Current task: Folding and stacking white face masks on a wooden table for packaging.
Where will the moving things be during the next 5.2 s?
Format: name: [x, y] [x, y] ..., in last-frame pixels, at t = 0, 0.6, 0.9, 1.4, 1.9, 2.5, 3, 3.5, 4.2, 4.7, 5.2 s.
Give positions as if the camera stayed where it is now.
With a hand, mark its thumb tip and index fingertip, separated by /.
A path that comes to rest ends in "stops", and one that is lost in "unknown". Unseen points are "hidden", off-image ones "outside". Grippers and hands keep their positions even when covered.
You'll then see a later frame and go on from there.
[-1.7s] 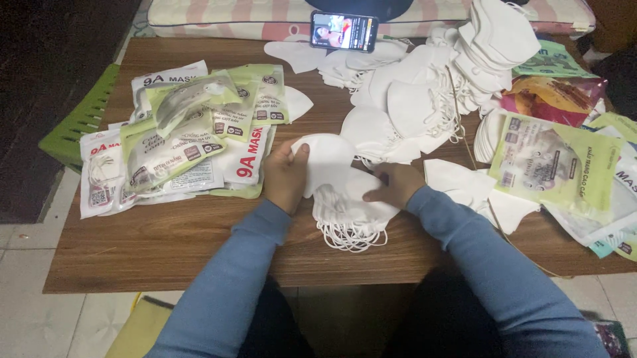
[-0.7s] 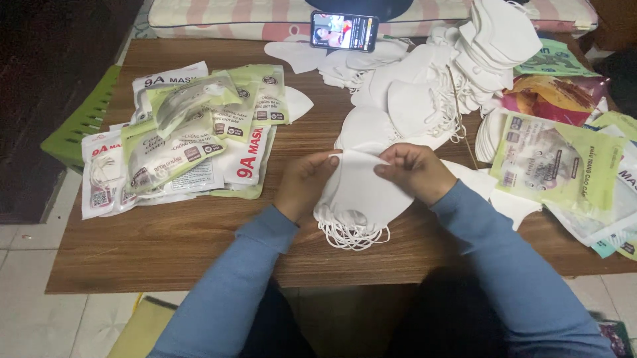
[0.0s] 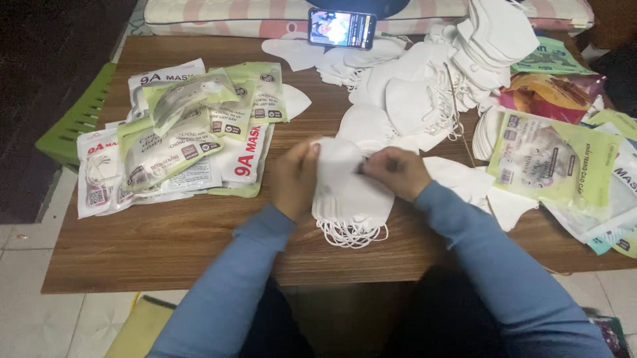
small bunch of folded white masks: [330, 167] [319, 151] [327, 158] [333, 167] [336, 189] [344, 193] [338, 179] stops
stack of white masks with ear loops: [350, 211] [349, 219] [399, 173] [393, 176] stops
white face mask: [342, 169] [321, 150] [330, 157] [336, 166] hidden hidden hidden hidden hidden hidden hidden
white face mask: hidden hidden hidden [418, 170] [372, 197] [358, 197] [341, 178] stops
left hand: [316, 144]/[321, 138] [296, 137]/[303, 126] [301, 138]/[309, 129] [314, 142]/[320, 136] [345, 163]/[350, 158] [346, 166]/[351, 157] [330, 159]/[336, 153] stops
right hand: [363, 171]/[369, 163] [345, 216]/[351, 191] [414, 167]/[416, 142] [425, 151]/[421, 142] [368, 177]/[367, 173] [359, 177]/[359, 174] [402, 172]/[411, 143] [420, 153]/[418, 143] [415, 155]/[411, 152] [419, 150]/[417, 151] [413, 159]/[410, 154]

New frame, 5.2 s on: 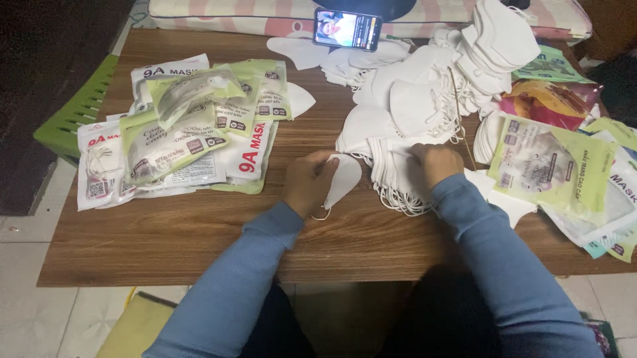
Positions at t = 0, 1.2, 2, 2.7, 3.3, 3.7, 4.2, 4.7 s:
small bunch of folded white masks: [340, 179] [341, 180] [338, 178] [347, 200] [341, 186] [342, 187] [339, 186] [349, 201]
white face mask: hidden [413, 171] [395, 174] [355, 200] [344, 185] [345, 186] [344, 181] hidden
white face mask: hidden hidden hidden hidden [407, 171] [408, 171] [377, 196] [365, 204]
left hand: [334, 157]/[340, 152] [334, 159]/[339, 154] [332, 158]/[338, 152] [350, 165]/[354, 163] [335, 164]/[341, 154] [335, 165]/[341, 157] [345, 167]/[349, 159] [356, 166]/[361, 163]
right hand: [415, 161]/[413, 156] [425, 158]/[420, 152] [405, 153]/[405, 146] [363, 180]/[364, 176] [398, 169]/[404, 145] [406, 168]/[413, 145] [372, 183]/[373, 169] [354, 179]/[356, 173]

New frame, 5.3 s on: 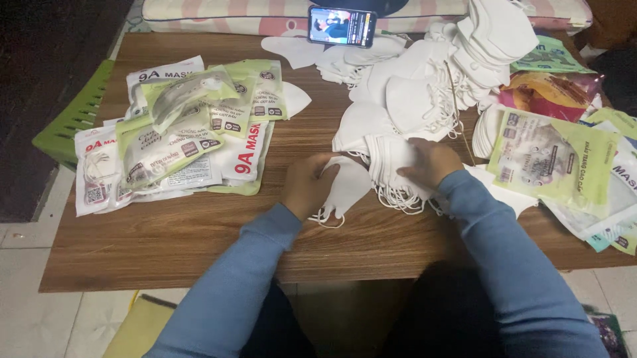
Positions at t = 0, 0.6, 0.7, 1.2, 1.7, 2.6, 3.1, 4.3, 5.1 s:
small bunch of folded white masks: [341, 186] [340, 184] [338, 181] [339, 192] [347, 198] [338, 178] stops
white face mask: [404, 165] [403, 167] [396, 164] [365, 192] [361, 199] [344, 176] [344, 178] hidden hidden
white face mask: hidden hidden hidden hidden hidden [402, 165] [401, 166] [348, 184] [346, 182]
left hand: [336, 164]/[341, 154] [331, 162]/[335, 152] [327, 160]/[331, 151] [342, 163]/[345, 154] [359, 172]/[356, 159] [328, 168]/[339, 160] [333, 172]/[341, 164] [336, 163]/[336, 165] [333, 163]/[334, 165]
right hand: [399, 171]/[409, 142] [407, 148]/[412, 143] [402, 149]/[404, 142] [362, 178]/[364, 173] [354, 173]/[358, 168] [401, 157]/[407, 138] [404, 167]/[413, 147] [398, 167]/[402, 141] [406, 158]/[410, 149]

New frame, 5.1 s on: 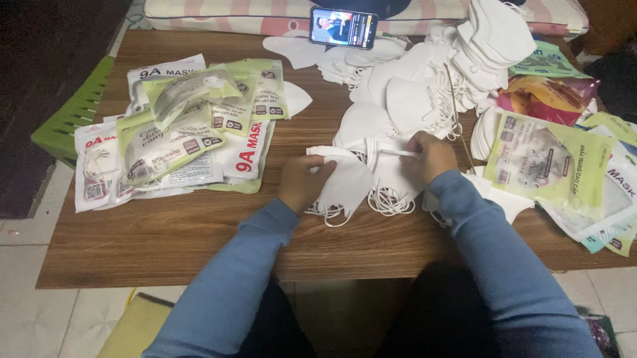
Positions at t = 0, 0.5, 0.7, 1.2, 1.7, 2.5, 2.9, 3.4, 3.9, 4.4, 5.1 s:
white face mask: [400, 172] [389, 182] [368, 190] [353, 189] [346, 182] [337, 177] hidden hidden hidden hidden hidden
white face mask: hidden hidden hidden hidden [393, 169] [382, 181] [362, 194] [351, 184] [344, 181] [338, 178] hidden
white face mask: hidden hidden hidden hidden hidden hidden hidden hidden [391, 169] [398, 152] [360, 195]
right hand: [406, 159]/[410, 151] [392, 160]/[394, 151] [367, 171]/[369, 165] [360, 172]/[361, 162] [398, 172]/[401, 145] [389, 157]/[391, 146] [364, 173]/[368, 165] [366, 166]/[367, 158] [393, 170]/[399, 150] [410, 138]/[418, 128] [357, 176]/[360, 170]

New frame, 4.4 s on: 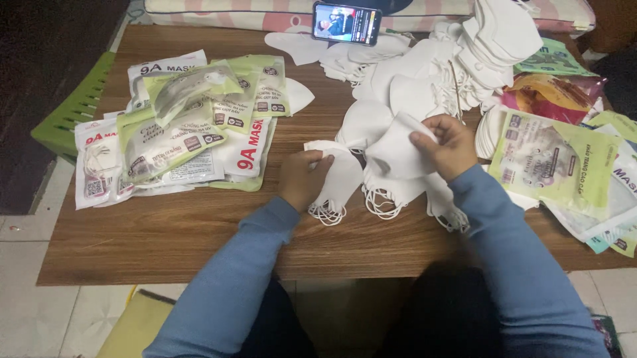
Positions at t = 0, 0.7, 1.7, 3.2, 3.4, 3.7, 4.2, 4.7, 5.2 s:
small bunch of folded white masks: [335, 178] [345, 189] [340, 179] [338, 185] [343, 187] [333, 173] [336, 177] [342, 182] [345, 185]
white face mask: [400, 150] [362, 194] [346, 179] hidden hidden hidden hidden hidden hidden
white face mask: hidden hidden [392, 168] [362, 190] [359, 191] [339, 177] [341, 179] [350, 184] [353, 187]
white face mask: hidden hidden hidden hidden hidden [383, 171] [383, 171] [395, 160] [391, 160]
left hand: [326, 157]/[330, 161] [347, 163]/[347, 165] [331, 159]/[336, 162] [348, 159]/[347, 161] [351, 163]/[349, 164] [333, 158]/[332, 152] [329, 158]/[330, 154] [330, 158]/[333, 159] [337, 161]/[337, 161]
right hand: [413, 136]/[421, 127] [358, 175]/[361, 168] [396, 171]/[402, 155] [364, 165]/[365, 160] [361, 167]/[363, 162] [386, 157]/[390, 152] [392, 171]/[398, 159] [412, 151]/[415, 141] [393, 165]/[404, 146]

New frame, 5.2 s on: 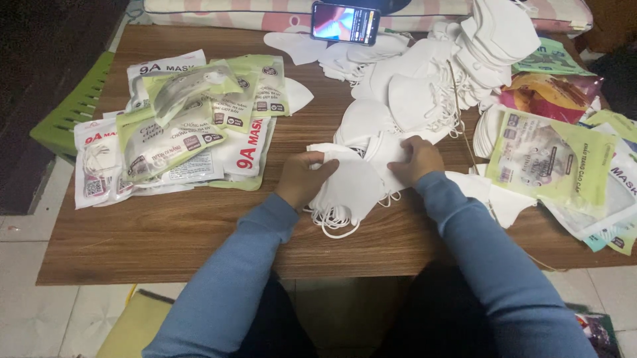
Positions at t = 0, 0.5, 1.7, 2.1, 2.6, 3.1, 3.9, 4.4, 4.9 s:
white face mask: [391, 160] [388, 161] [388, 161] [389, 164] [388, 167] [388, 171] [383, 183] [366, 192] [355, 187]
left hand: [337, 161]/[337, 161] [341, 165]/[339, 163] [341, 165]/[340, 165] [340, 166]/[339, 166] [340, 165]/[338, 165] [337, 165]/[337, 166] [334, 162]/[333, 163] [349, 164]/[345, 164] [342, 163]/[335, 162]
right hand: [393, 165]/[404, 146] [390, 165]/[401, 146] [391, 165]/[405, 146] [396, 161]/[404, 149] [397, 158]/[402, 150] [389, 168]/[395, 160] [386, 163]/[380, 161] [361, 176]/[362, 174] [371, 165]/[371, 159]

